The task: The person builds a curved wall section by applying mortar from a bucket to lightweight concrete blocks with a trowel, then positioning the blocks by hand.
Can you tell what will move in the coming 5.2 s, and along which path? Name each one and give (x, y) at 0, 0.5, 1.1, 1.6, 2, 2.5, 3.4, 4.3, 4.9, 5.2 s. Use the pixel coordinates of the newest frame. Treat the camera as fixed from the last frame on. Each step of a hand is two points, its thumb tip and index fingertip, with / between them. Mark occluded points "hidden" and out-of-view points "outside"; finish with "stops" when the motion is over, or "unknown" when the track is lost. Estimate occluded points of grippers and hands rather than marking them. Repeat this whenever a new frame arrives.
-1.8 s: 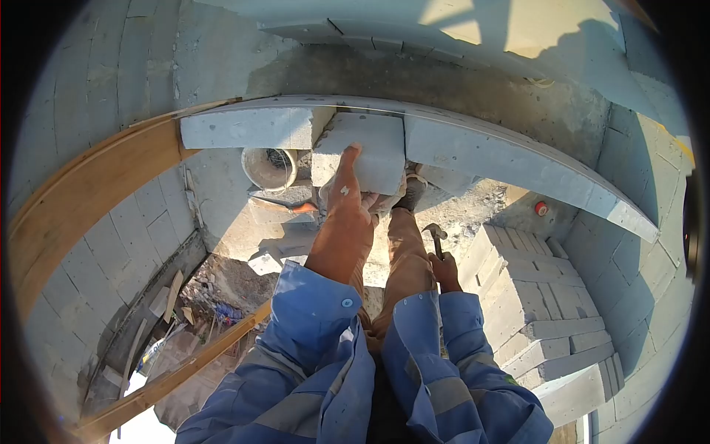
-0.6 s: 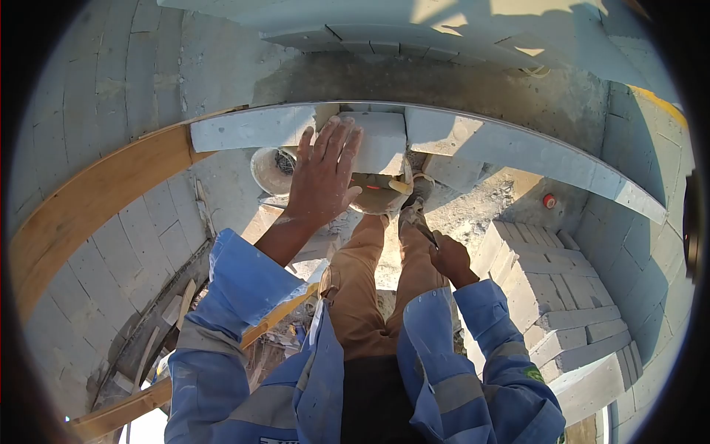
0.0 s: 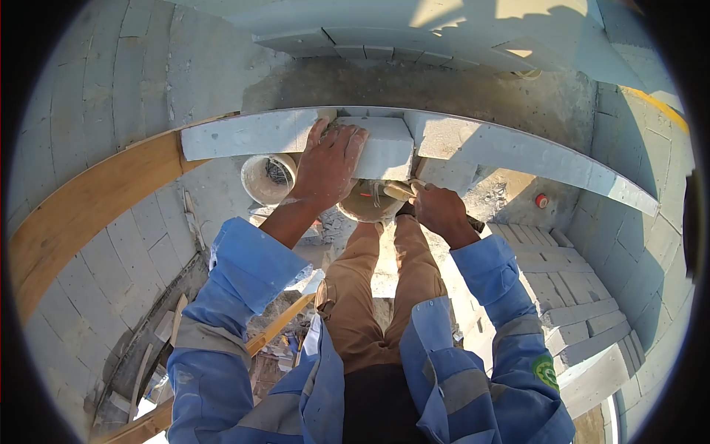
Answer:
claw hammer: (415, 200) (416, 205) (427, 218) (431, 228) (431, 228) (414, 215) (394, 202) (387, 197) (390, 188) (384, 187)
left hand: (350, 173)/(362, 131) (351, 170)/(363, 126) (353, 172)/(362, 124) (356, 166)/(363, 119) (359, 164)/(363, 118) (355, 160)/(361, 113) (346, 178)/(348, 121) unknown
right hand: (418, 208)/(419, 195) (426, 217)/(429, 202) (432, 233)/(439, 221) (435, 242)/(439, 236) (431, 240)/(433, 235) (416, 227)/(424, 220) (410, 208)/(394, 195) (397, 208)/(392, 187) (390, 190)/(397, 184) (385, 190)/(394, 187)

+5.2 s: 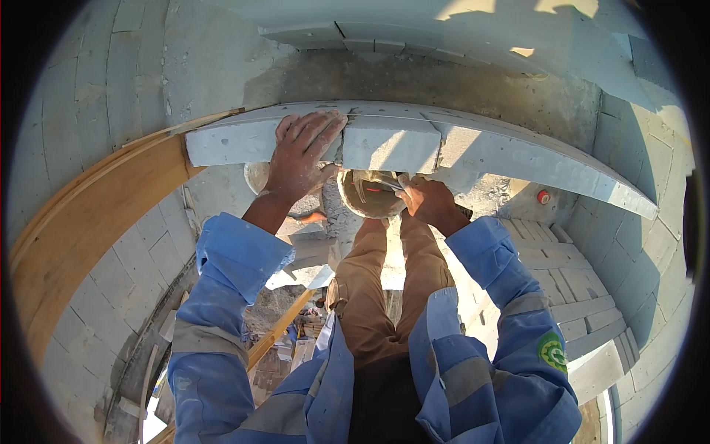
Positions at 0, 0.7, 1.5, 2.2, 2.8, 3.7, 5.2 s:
claw hammer: (399, 190) (412, 208) (427, 238) (448, 236) (442, 225) (395, 221) (448, 199)
left hand: (334, 168)/(345, 120) (329, 168)/(346, 122) (342, 167)/(349, 118) (413, 106)/(396, 71) (417, 107)/(398, 73) (351, 165)/(345, 117) (405, 115)/(396, 81)
right hand: (400, 193)/(409, 189) (433, 218)/(430, 199) (445, 250)/(444, 231) (469, 237)/(462, 219) (457, 241)/(457, 222) (404, 226)/(408, 213) (447, 220)/(444, 222)

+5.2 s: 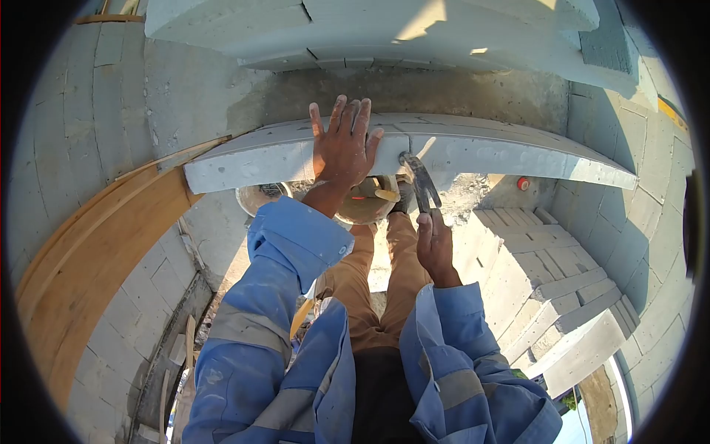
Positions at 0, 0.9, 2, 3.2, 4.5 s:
claw hammer: (423, 200) (389, 203) (377, 211) (385, 195) (416, 231)
left hand: (377, 132)/(366, 103) (359, 127)/(353, 101) (369, 130)/(340, 97) (380, 134)/(347, 100) (317, 129)/(301, 113)
right hand: (423, 218)/(422, 220) (398, 207)/(398, 202) (384, 211)/(382, 202) (386, 201)/(389, 192) (414, 244)/(424, 240)

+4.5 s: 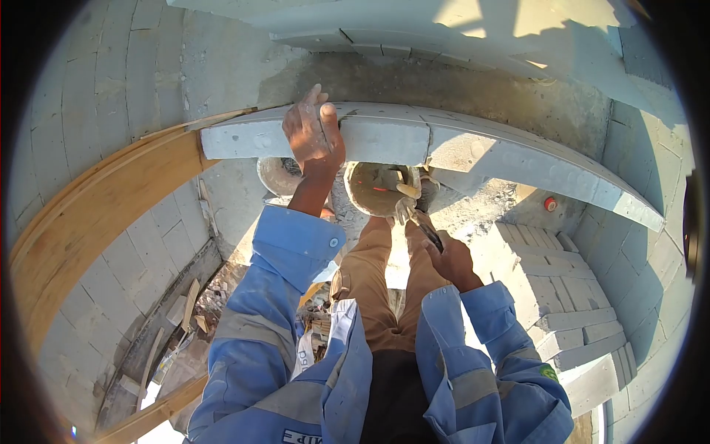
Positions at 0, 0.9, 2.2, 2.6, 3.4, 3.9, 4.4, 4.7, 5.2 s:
claw hammer: (428, 231) (393, 220) (389, 201) (388, 202) (423, 228) (417, 192) (421, 192) (427, 187) (473, 101)
left hand: (331, 106)/(318, 89) (342, 148)/(310, 88) (345, 147)/(313, 91) unknown
right hand: (424, 244)/(436, 242) (401, 231)/(404, 212) (396, 216)/(402, 198) (391, 219)/(397, 202) (425, 249)/(423, 243) (417, 208)/(413, 213) (417, 208)/(415, 209) (426, 205)/(423, 208) (485, 115)/(490, 118)

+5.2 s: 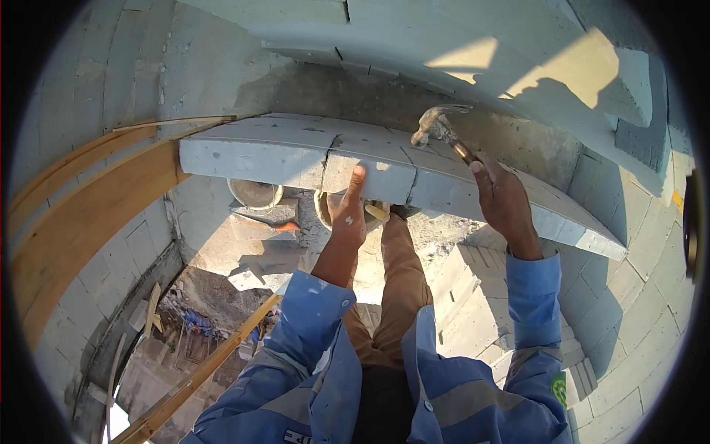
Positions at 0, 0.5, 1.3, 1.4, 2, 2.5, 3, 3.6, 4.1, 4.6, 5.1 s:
claw hammer: (461, 150) (426, 131) (423, 216) (414, 260) (406, 220) (385, 195) (437, 243) (409, 227) (403, 238) (405, 224) (413, 223)
left hand: (359, 173)/(366, 169) (355, 172)/(354, 168) (394, 188)/(392, 171) (401, 194)/(399, 176) (399, 183)/(378, 175) (400, 191)/(384, 167) (366, 185)/(362, 176) (344, 176)/(346, 171) (346, 175)/(346, 172) (345, 176)/(346, 172) (351, 177)/(353, 192)
right hand: (472, 166)/(474, 166) (434, 135)/(439, 136) (427, 237)/(429, 236) (411, 265)/(421, 248) (396, 219)/(407, 205) (396, 210)/(404, 202) (438, 260)/(439, 265) (414, 243)/(421, 247) (407, 248)/(411, 247) (408, 238)/(410, 240) (420, 246)/(420, 252)

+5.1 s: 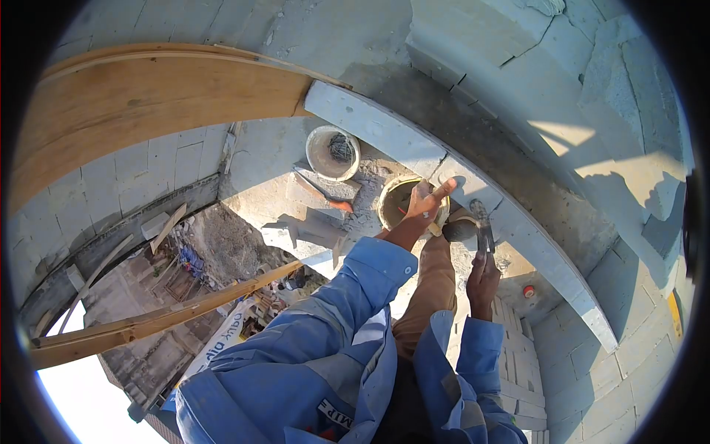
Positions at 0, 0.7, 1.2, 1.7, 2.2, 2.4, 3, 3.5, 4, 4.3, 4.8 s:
claw hammer: (483, 239) (487, 239) (496, 266) (487, 245) (480, 238) (483, 242) (499, 260) (501, 237) (499, 238) (497, 234) (504, 244)
left hand: (453, 182)/(441, 196) (451, 181)/(437, 199) (450, 181)/(437, 181) (453, 181)/(436, 182) (450, 179)/(441, 185) (444, 180)/(432, 178) (426, 155)/(431, 183) (422, 158)/(433, 182) (420, 157)/(437, 176) (424, 154)/(438, 174) (421, 153)/(409, 163)
right hand: (483, 258)/(476, 265) (484, 251)/(476, 257) (487, 263)/(481, 266) (484, 256)/(480, 260) (479, 247)/(476, 253) (481, 254)/(478, 259) (504, 268)/(507, 264) (507, 253)/(513, 255) (501, 254)/(504, 259) (497, 250)/(497, 253) (499, 265)/(489, 270)

